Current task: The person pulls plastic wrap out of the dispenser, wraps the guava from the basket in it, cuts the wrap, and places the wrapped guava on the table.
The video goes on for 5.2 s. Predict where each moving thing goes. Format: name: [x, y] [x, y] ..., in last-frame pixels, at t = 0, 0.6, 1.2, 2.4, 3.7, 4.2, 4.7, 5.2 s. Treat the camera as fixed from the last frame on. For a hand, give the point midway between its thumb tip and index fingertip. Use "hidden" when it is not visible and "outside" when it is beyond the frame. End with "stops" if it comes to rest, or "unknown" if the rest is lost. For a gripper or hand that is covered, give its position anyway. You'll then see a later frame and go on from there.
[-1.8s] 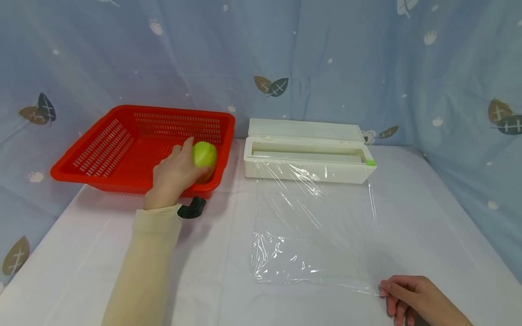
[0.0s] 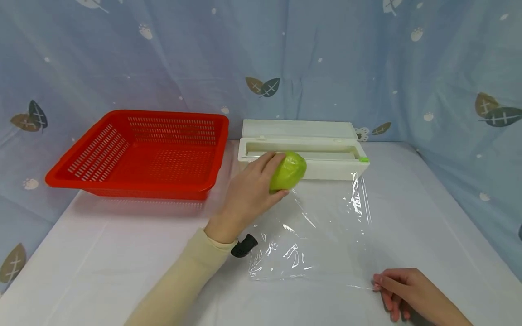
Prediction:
green guava: [287, 171] [315, 201] [317, 210] [313, 210] [311, 209] [308, 207] stops
clear plastic wrap sheet: [310, 224] [313, 225] [316, 225] [310, 222] [307, 196] [305, 194] stops
left hand: [284, 174] [312, 205] [313, 214] [309, 214] [306, 210] [304, 201] [302, 200] [298, 203]
right hand: [378, 290] [378, 289] [378, 291] [363, 251] [321, 184] [313, 183] [312, 184] [309, 189]

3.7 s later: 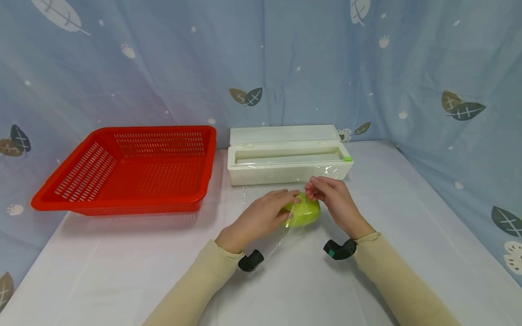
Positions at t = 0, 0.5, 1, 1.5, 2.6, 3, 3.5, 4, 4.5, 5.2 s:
green guava: [300, 209] [297, 208] [296, 207] [295, 206] [291, 204] stops
clear plastic wrap sheet: [295, 197] [294, 196] [293, 196] [293, 194] [289, 192] [288, 193] [287, 193] [285, 192] [285, 190] [296, 189]
left hand: [295, 211] [293, 203] [290, 201] [288, 205] [281, 246] [264, 230] [260, 233] [250, 223] [251, 195] [290, 180]
right hand: [308, 185] [300, 185] [299, 186] [297, 190] [290, 204] [291, 202] stops

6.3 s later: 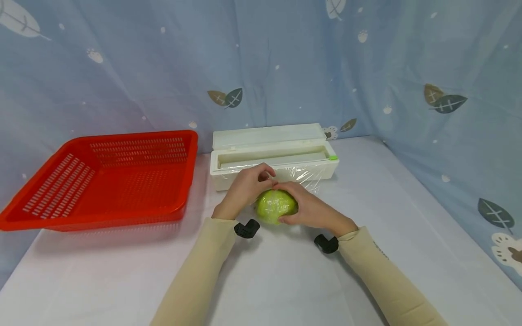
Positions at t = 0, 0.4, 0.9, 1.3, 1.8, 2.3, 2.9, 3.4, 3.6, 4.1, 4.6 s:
clear plastic wrap sheet: [278, 196] [276, 191] [276, 191] [275, 190] [277, 191] [279, 189] stops
left hand: [273, 179] [256, 195] [254, 197] [251, 198] [275, 197] [276, 202] stops

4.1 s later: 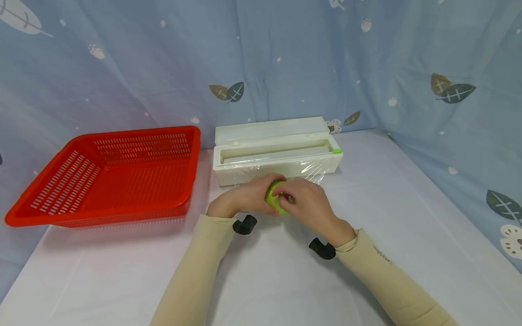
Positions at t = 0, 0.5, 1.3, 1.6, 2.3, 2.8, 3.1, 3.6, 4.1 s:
left hand: [280, 199] [279, 197] [281, 197] [279, 199] [280, 195] [283, 190] [281, 185] [280, 190] [279, 191]
right hand: [279, 196] [279, 194] [291, 196] [290, 191] [280, 193] [275, 194] [277, 191] [283, 186] [289, 182]

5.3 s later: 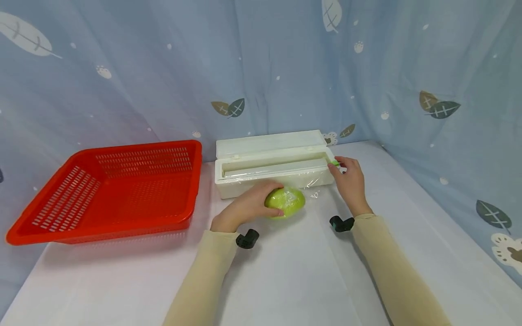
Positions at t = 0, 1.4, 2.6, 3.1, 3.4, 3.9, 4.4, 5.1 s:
small green slide cutter: [335, 163] [324, 164] [321, 164] [319, 165] [319, 165] [317, 166] stops
right hand: [333, 160] [327, 163] [324, 164] [323, 165] [323, 165] [320, 166] stops

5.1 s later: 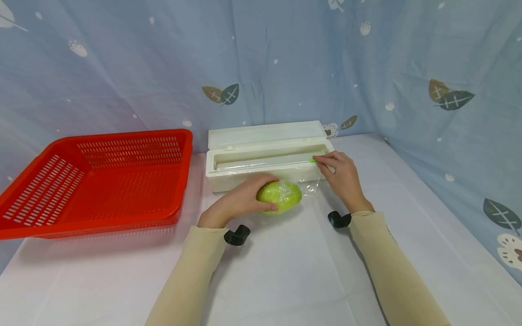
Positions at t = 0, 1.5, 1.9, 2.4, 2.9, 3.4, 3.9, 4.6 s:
small green slide cutter: [312, 160] [309, 161] [307, 161] [304, 161] [302, 161] [300, 161] stops
right hand: [315, 162] [313, 163] [312, 163] [309, 163] [307, 163] [305, 164] [305, 164] [301, 166]

